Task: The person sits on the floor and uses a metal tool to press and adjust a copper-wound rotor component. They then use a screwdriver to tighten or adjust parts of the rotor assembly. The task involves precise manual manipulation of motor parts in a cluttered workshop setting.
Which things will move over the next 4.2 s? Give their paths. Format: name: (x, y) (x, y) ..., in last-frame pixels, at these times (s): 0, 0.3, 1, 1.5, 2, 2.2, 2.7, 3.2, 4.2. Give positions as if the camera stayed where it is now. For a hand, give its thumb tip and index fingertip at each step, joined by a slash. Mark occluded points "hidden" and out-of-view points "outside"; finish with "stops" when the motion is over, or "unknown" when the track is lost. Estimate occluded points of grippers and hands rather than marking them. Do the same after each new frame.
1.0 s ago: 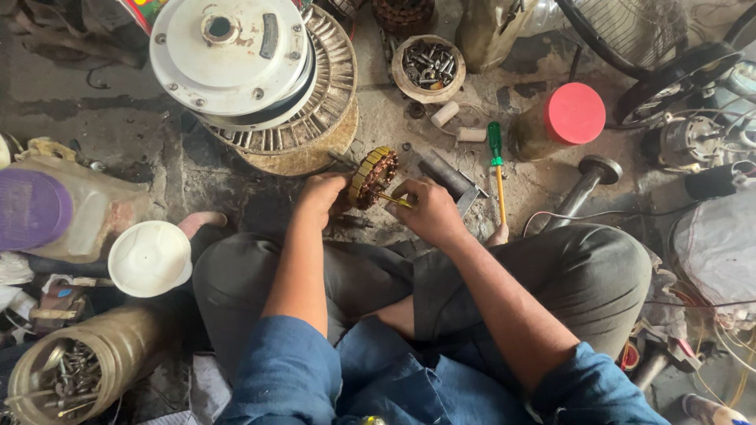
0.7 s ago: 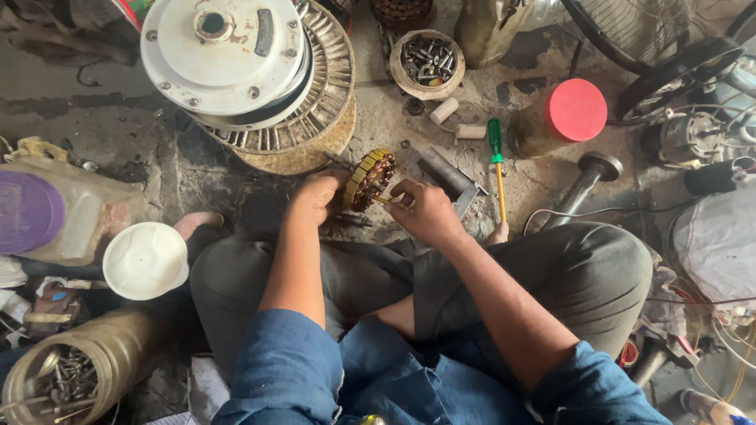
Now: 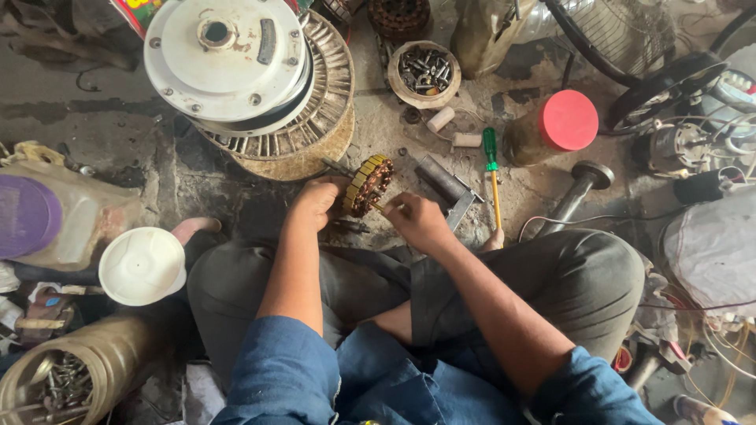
copper-wound rotor with shaft: (369, 185) (368, 186) (369, 185) (369, 184) (369, 185) (366, 185) (386, 178) (409, 175) (409, 176)
small yellow screwdriver: (387, 211) (389, 213) (389, 212) (388, 210) (389, 211) (391, 209) (412, 186) (442, 200) (439, 208)
left hand: (348, 186)/(356, 180) (347, 187)/(356, 180) (349, 188)/(357, 182) (342, 191)/(349, 191) (352, 191)/(356, 192) (346, 199)/(357, 191) (374, 201)/(373, 194) (393, 195)/(394, 188) (402, 188)/(400, 181)
right hand: (389, 213)/(390, 211) (385, 216)/(388, 206) (390, 216)/(389, 207) (396, 209)/(392, 204) (392, 211)/(393, 205) (389, 216)/(391, 205) (393, 191)/(407, 182) (436, 185)/(431, 189) (428, 189)/(423, 190)

